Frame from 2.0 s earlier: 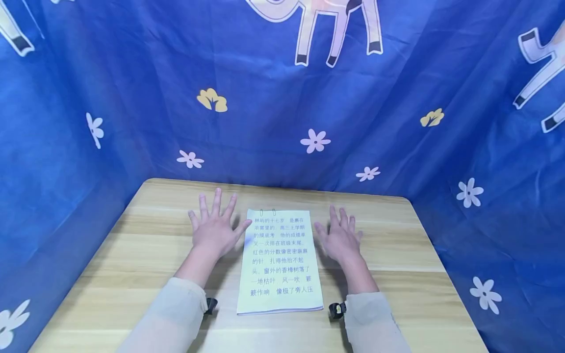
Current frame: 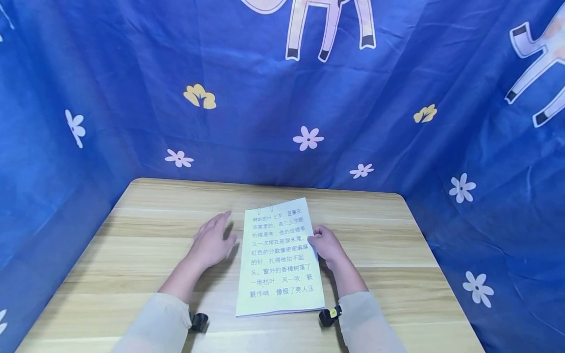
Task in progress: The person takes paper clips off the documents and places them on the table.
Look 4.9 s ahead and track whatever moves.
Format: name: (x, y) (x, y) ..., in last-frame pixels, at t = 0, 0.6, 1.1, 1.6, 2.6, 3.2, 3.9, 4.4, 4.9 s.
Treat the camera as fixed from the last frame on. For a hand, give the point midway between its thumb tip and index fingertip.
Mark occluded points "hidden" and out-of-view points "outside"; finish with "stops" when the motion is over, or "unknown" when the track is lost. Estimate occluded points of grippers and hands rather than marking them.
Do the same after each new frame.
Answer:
stack of printed documents: (279, 254) (283, 259) (285, 262) stops
green paper clip: (260, 211) (260, 211) (264, 210) (265, 211) (248, 208) (236, 214) (233, 216) stops
left hand: (217, 222) (235, 208) (249, 210) (250, 211) (231, 208) (220, 214) (218, 214) (212, 210) (243, 202)
right hand: (293, 238) (297, 243) (299, 246) stops

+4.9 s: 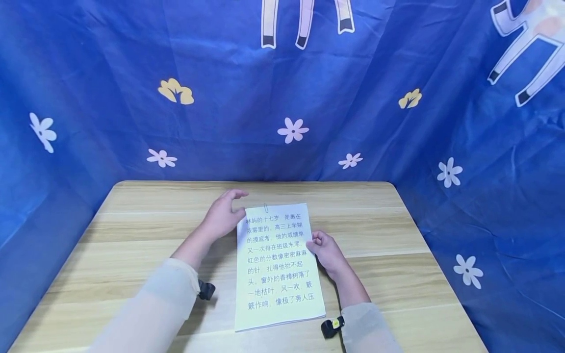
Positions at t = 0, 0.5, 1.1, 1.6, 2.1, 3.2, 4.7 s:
green paper clip: (266, 208) (266, 208) (266, 207) (267, 207) (260, 202) (223, 210) (222, 213)
left hand: (229, 200) (249, 204) (253, 207) (254, 207) (245, 202) (207, 207) (196, 202)

